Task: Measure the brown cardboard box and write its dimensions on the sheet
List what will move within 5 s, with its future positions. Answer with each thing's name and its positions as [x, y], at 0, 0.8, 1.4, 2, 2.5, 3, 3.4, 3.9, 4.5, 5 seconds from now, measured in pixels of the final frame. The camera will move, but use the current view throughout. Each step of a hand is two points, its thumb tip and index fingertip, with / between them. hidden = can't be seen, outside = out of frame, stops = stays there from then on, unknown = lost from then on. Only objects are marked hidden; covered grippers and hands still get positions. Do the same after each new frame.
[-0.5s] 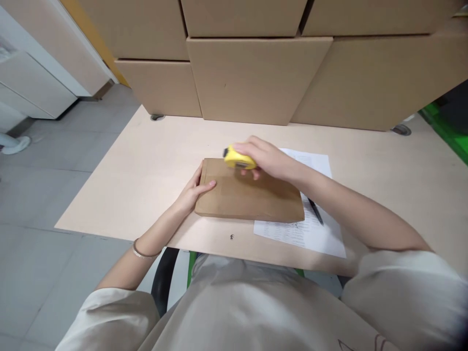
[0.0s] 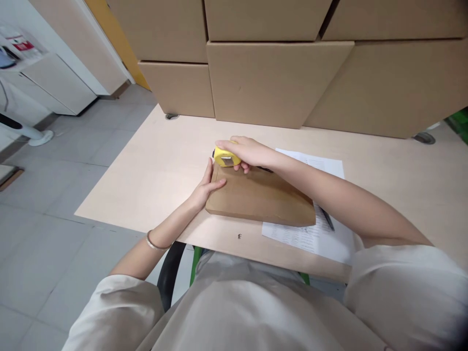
brown cardboard box: [260, 196] [257, 192] [258, 191] [258, 191] [260, 193] [255, 196] [257, 191] [253, 190] stops
yellow tape measure: [227, 157] [331, 171] [331, 167] [328, 167] [255, 158] [256, 174] [264, 180] stops
black pen: [327, 217] [327, 217] [327, 217] [327, 217] [327, 217] [327, 217] [327, 217] [358, 199] [384, 242] [390, 242]
left hand: [228, 178]/[217, 154] [227, 179]/[213, 153] [227, 178]/[214, 154] [228, 178]/[213, 154] [228, 178]/[220, 160] [228, 179]/[219, 157] [229, 179]/[223, 156] [231, 177]/[226, 158] stops
right hand: [210, 142]/[226, 156] [321, 158]/[328, 171] [326, 155]/[326, 170] [323, 155]/[323, 172] [251, 152]/[261, 163] [244, 186]/[252, 165] [318, 182]/[331, 193] [333, 211]/[343, 220] [328, 234]/[344, 243] [329, 234]/[346, 244]

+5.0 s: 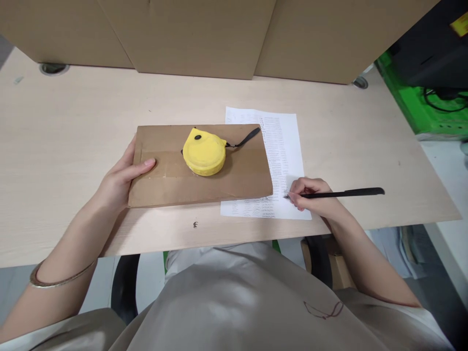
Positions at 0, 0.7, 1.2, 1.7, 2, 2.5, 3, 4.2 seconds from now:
brown cardboard box: [201, 167] [200, 167] [200, 167] [201, 166] [200, 167] [201, 167] [206, 167] [194, 135]
black pen: [336, 193] [338, 193] [341, 195] [341, 194] [342, 193] [308, 170] [282, 165] [282, 165]
left hand: [160, 157]/[155, 133] [158, 158]/[155, 134] [158, 158]/[154, 133] [158, 158]/[155, 133] [158, 158]/[154, 132] [158, 157]/[154, 132] [155, 158]/[157, 138] [126, 157]/[123, 136]
right hand: [285, 197]/[300, 203] [288, 197]/[303, 202] [290, 196]/[304, 202] [291, 196]/[305, 201] [292, 197]/[307, 201] [286, 177]/[309, 192] [278, 143]/[287, 156] unknown

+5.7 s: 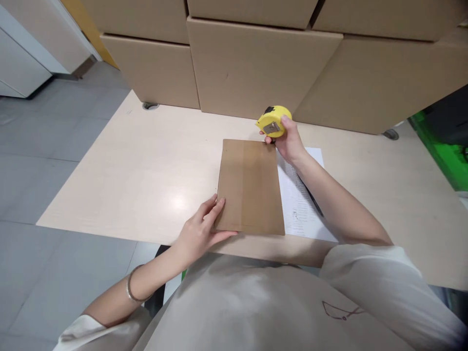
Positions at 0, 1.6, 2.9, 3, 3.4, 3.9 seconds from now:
brown cardboard box: [249, 187] [249, 190] [257, 187] [258, 187] [259, 185] [260, 181]
yellow tape measure: [273, 122] [290, 139] [289, 148] [289, 149] [290, 154] [301, 138]
left hand: [234, 234]/[226, 197] [228, 158]/[223, 139] unknown
right hand: [281, 111]/[265, 123] [287, 134]/[290, 139] unknown

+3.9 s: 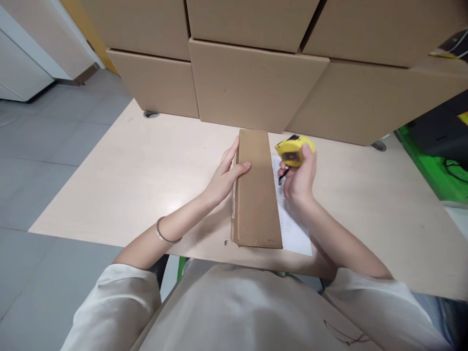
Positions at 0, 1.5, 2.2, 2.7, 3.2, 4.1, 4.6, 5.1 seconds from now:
brown cardboard box: [257, 190] [256, 191] [258, 188] [236, 172] [237, 193] [238, 199] [237, 194] [237, 195]
yellow tape measure: [295, 150] [294, 136] [279, 135] [324, 152] [305, 190] [228, 168] [300, 178] [301, 182]
left hand: [250, 163]/[242, 134] [251, 165]/[242, 130] [246, 269]/[238, 207] [183, 158]/[185, 145] [203, 182]/[200, 164] [202, 192]/[192, 164] stops
right hand: [303, 143]/[298, 149] [290, 134]/[282, 140] [280, 127]/[274, 131] [325, 143]/[310, 146] [303, 186]/[302, 182] [218, 164]/[230, 167] [301, 172]/[305, 176] [297, 175]/[305, 179]

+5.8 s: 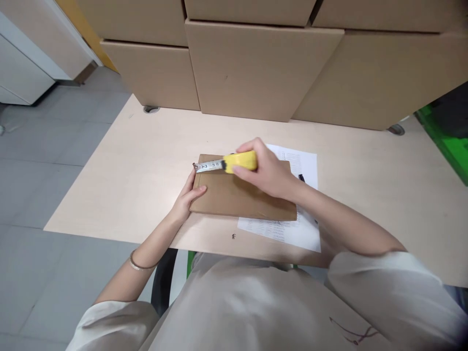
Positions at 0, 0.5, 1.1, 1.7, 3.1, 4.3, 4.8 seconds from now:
brown cardboard box: [244, 191] [242, 187] [241, 187] stops
yellow tape measure: [241, 162] [215, 175] [257, 179] stops
black pen: [303, 183] [303, 183] [303, 183] [347, 232] [346, 236] [351, 241] [353, 241]
right hand: [233, 169]/[244, 158] [212, 191]/[216, 173] [301, 181]/[307, 182] [311, 220]/[314, 223] [297, 232]/[305, 236] [299, 233]/[309, 239] [300, 233]/[310, 239]

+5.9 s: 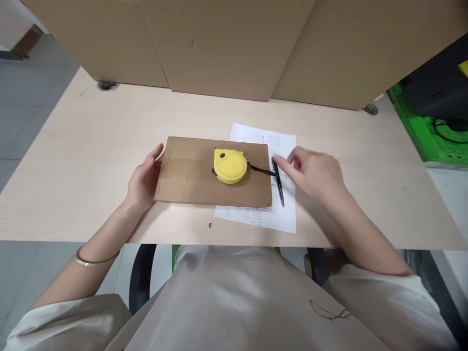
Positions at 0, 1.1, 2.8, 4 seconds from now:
brown cardboard box: [215, 173] [205, 162] [222, 180] [178, 176]
yellow tape measure: [230, 166] [270, 86] [219, 93] [279, 107]
left hand: [155, 156]/[165, 147] [123, 170]/[135, 148] [211, 135]/[207, 96] [171, 141]/[156, 105]
right hand: [267, 165]/[282, 171] [255, 74]/[245, 96] [193, 78]/[216, 93] [292, 85]/[272, 107]

